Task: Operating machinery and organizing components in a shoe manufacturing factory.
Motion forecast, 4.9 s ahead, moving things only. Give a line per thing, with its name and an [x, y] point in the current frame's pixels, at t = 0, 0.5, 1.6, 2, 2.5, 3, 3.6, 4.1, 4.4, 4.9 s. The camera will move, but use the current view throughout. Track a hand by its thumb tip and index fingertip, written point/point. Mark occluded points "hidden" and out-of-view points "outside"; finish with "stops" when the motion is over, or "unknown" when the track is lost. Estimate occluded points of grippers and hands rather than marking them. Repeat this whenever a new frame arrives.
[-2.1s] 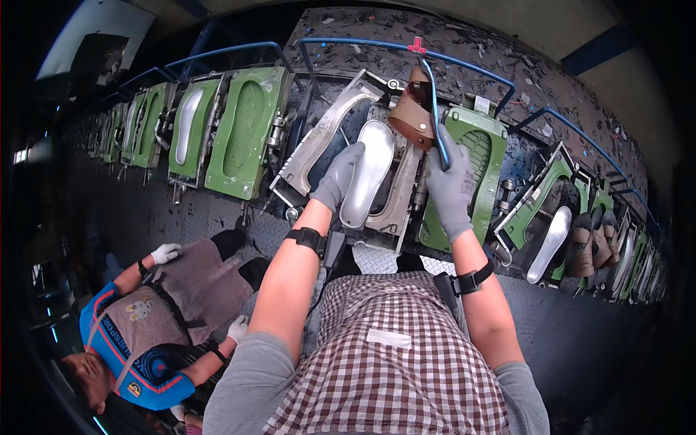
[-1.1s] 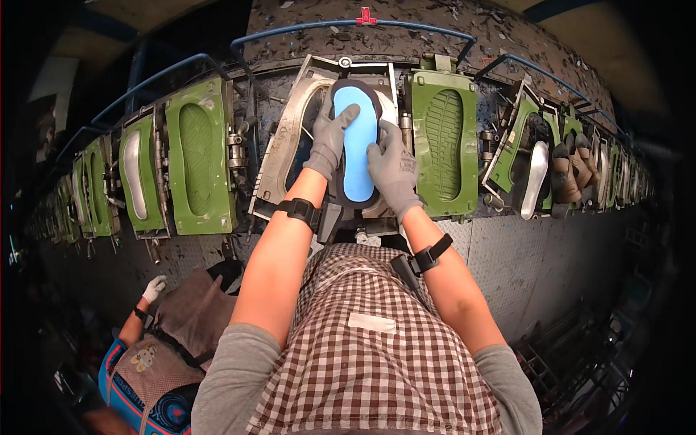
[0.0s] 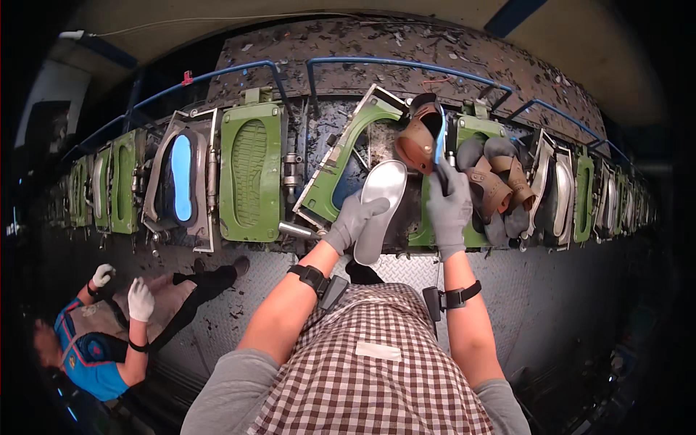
brown sandal with blue underside: [424, 136] [414, 136] [373, 204] [388, 201] [398, 174] stops
brown sandal with blue underside: [513, 183] [513, 183] [513, 183] [513, 183] [513, 183] [559, 202] [573, 203] [549, 183] [528, 211] [536, 218]
brown sandal with blue underside: [484, 187] [484, 187] [484, 187] [484, 187] [484, 187] [500, 202] [574, 205] stops
silver shoe last: [378, 211] [390, 188] hidden hidden hidden hidden hidden hidden hidden hidden
silver shoe last: [561, 198] [561, 198] [561, 198] [561, 198] [561, 198] [560, 204] [559, 209] [553, 234] hidden hidden
left hand: [387, 203]/[387, 190] [399, 202]/[382, 179] [360, 217]/[352, 202] [392, 178]/[386, 160] [360, 176]/[357, 169] [487, 202]/[480, 173] [535, 186]/[524, 186] [517, 221]/[519, 225] [508, 226]/[518, 225] [538, 203]/[519, 188]
right hand: [432, 181]/[440, 166] [442, 148]/[444, 130] [391, 202]/[398, 183] [396, 208]/[406, 191] [481, 201]/[485, 182] [559, 214]/[563, 205] [567, 220]/[565, 212] [536, 209]/[532, 199] [528, 247]/[522, 240] [535, 223]/[539, 209]

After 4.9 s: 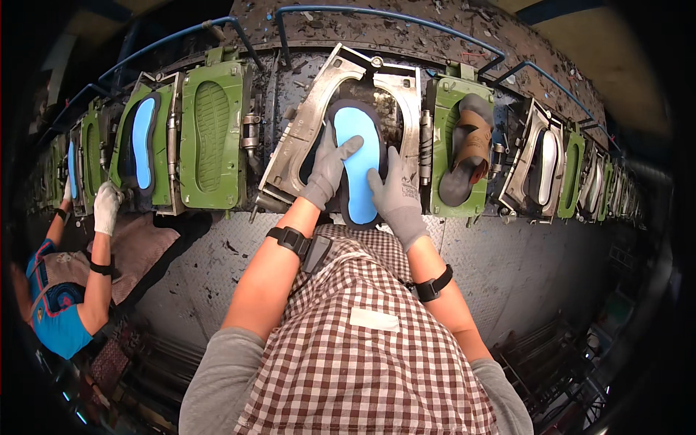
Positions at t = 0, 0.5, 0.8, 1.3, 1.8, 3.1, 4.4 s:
brown sandal with blue underside: [358, 163] [378, 140] [383, 136] stops
brown sandal with blue underside: [468, 150] [468, 150] [468, 150] [561, 176] [573, 141] [564, 173] [599, 232]
silver shoe last: [546, 166] [546, 166] [546, 166] [546, 166] [531, 170] hidden hidden
left hand: [360, 137]/[342, 119] [385, 113]/[359, 87] [418, 154]/[385, 110] [546, 191]/[534, 160] [536, 166]/[528, 157] [545, 149]/[532, 140] [564, 253]/[559, 248]
right hand: [374, 172]/[390, 150] [395, 143]/[405, 121] [449, 165]/[457, 144] [556, 202]/[557, 192] [561, 164]/[564, 152] [549, 167]/[551, 153] [548, 329]/[546, 326]

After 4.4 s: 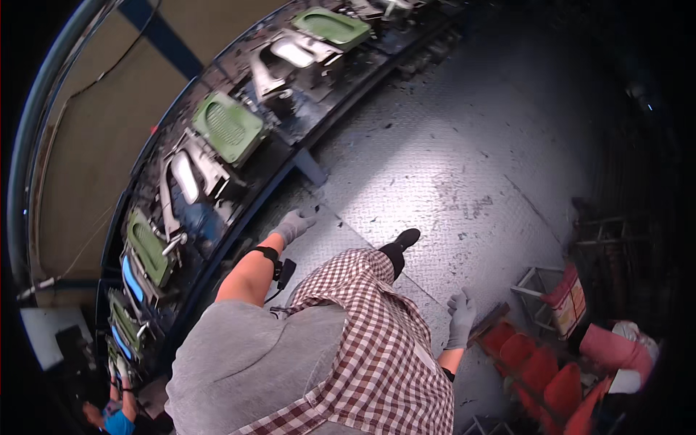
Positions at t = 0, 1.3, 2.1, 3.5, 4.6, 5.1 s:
brown sandal with blue underside: hidden hidden hidden [537, 319] [354, 417] [229, 411]
brown sandal with blue underside: hidden hidden hidden [540, 340] outside [229, 425]
brown sandal with blue underside: hidden hidden hidden [523, 304] [273, 350] [177, 332]
brown sandal with blue underside: hidden hidden hidden [519, 304] [242, 352] [152, 339]
left hand: [314, 217]/[307, 220] [611, 260]/[605, 258] [601, 239]/[597, 238] [543, 323]/[540, 322] [364, 426]/[368, 420] [237, 420]/[235, 418]
right hand: [461, 296]/[463, 289] [603, 287]/[600, 291] [612, 263]/[609, 266] [514, 283]/[505, 268] [268, 330]/[258, 316] [175, 329]/[178, 315]

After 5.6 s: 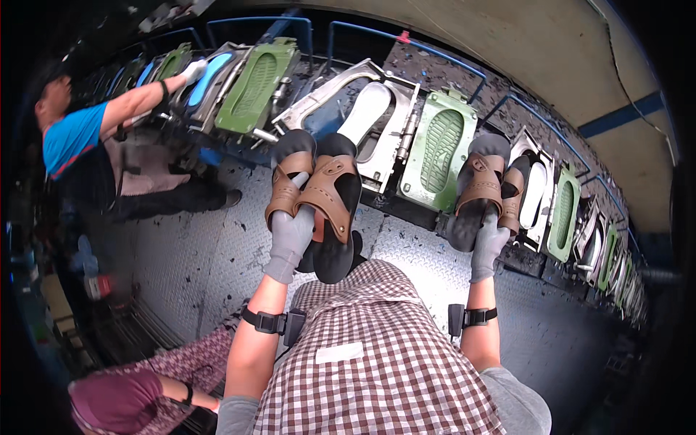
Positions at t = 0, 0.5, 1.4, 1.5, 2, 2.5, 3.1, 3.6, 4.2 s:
brown sandal with blue underside: [332, 204] [453, 178] [487, 141] [465, 123] [402, 73] [342, 126] [371, 113] stops
brown sandal with blue underside: [289, 179] [423, 148] [549, 189] [549, 189] [549, 189] [549, 189] [549, 189] [546, 195] [569, 189]
brown sandal with blue underside: [478, 190] [512, 222] [564, 213] stops
brown sandal with blue underside: [513, 196] [541, 232] [576, 228] stops
silver shoe last: [365, 112] [365, 112] [365, 112] [366, 108] [356, 138] hidden hidden hidden hidden
silver shoe last: [533, 196] [533, 196] [533, 196] [533, 196] [533, 196] [533, 196] [533, 196] [533, 196] [517, 201]
left hand: [311, 201]/[306, 178] [438, 173]/[437, 153] [437, 133]/[436, 136] [386, 104]/[372, 99] [356, 110]/[364, 117] [338, 115]/[332, 120] [375, 101]/[366, 93] [455, 147]/[452, 126] [521, 199]/[513, 197]
right hand: [493, 206]/[498, 204] [522, 233]/[528, 233] [491, 182]/[492, 174] [474, 163]/[476, 155] [391, 112]/[399, 101] [358, 137]/[367, 132] [384, 127]/[395, 114] [544, 222]/[550, 230] [559, 209]/[561, 204]

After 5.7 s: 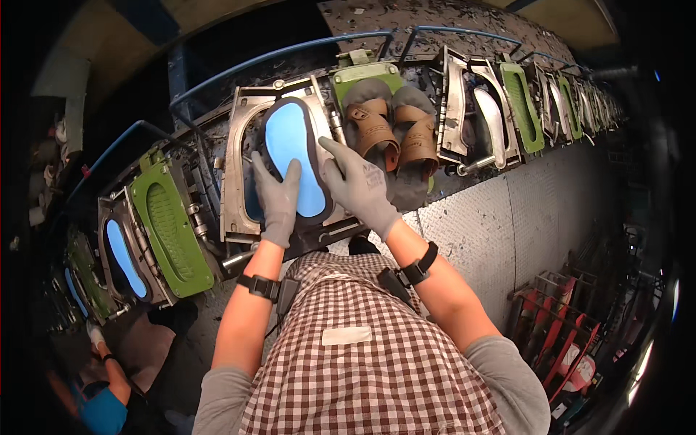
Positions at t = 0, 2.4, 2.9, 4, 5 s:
brown sandal with blue underside: [295, 158] [295, 117] stops
brown sandal with blue underside: [372, 128] [372, 128] [372, 128] [545, 88] [513, 125]
brown sandal with blue underside: [414, 141] [505, 120] [520, 97] [576, 100] [576, 100]
silver shoe last: hidden [557, 108] [557, 108] [540, 120] hidden
left hand: [302, 158]/[269, 149] [483, 105]/[459, 93] [486, 87]/[458, 72] [543, 117]/[533, 114] [539, 109]/[530, 109]
right hand: [341, 162]/[340, 138] [483, 134]/[479, 124] [501, 107]/[497, 92] [562, 107]/[560, 100] [546, 121]/[542, 115]

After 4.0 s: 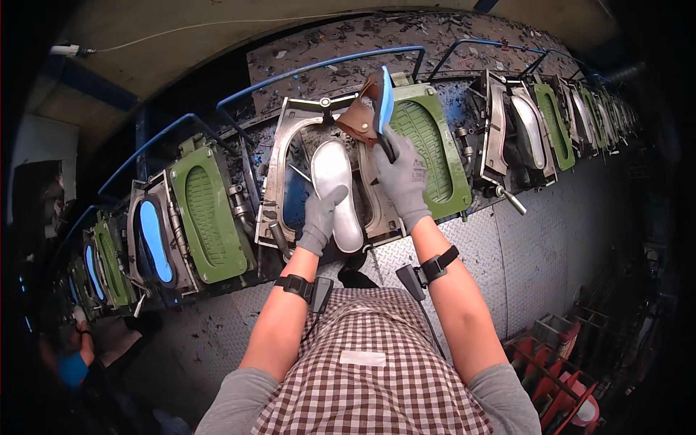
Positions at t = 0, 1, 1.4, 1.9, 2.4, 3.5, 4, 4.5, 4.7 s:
brown sandal with blue underside: [372, 111] [332, 197] [319, 169] hidden hidden hidden hidden hidden hidden
brown sandal with heel strap: hidden hidden hidden hidden [522, 402] [549, 411] [585, 379] [585, 359] [574, 345]
left hand: [344, 186]/[340, 179] [324, 177]/[328, 175] [313, 158]/[328, 161] [467, 133]/[463, 108] [574, 328]/[577, 319] [571, 394]/[571, 391] [585, 378]/[580, 380] [581, 360]/[581, 359] [564, 350]/[572, 345]
right hand: [376, 153]/[383, 134] [347, 194]/[350, 179] [364, 183]/[360, 168] [520, 363]/[520, 365] [518, 413]/[510, 417] [549, 407]/[553, 404] [564, 396]/[567, 398] [568, 384]/[572, 371] [562, 366]/[564, 355]

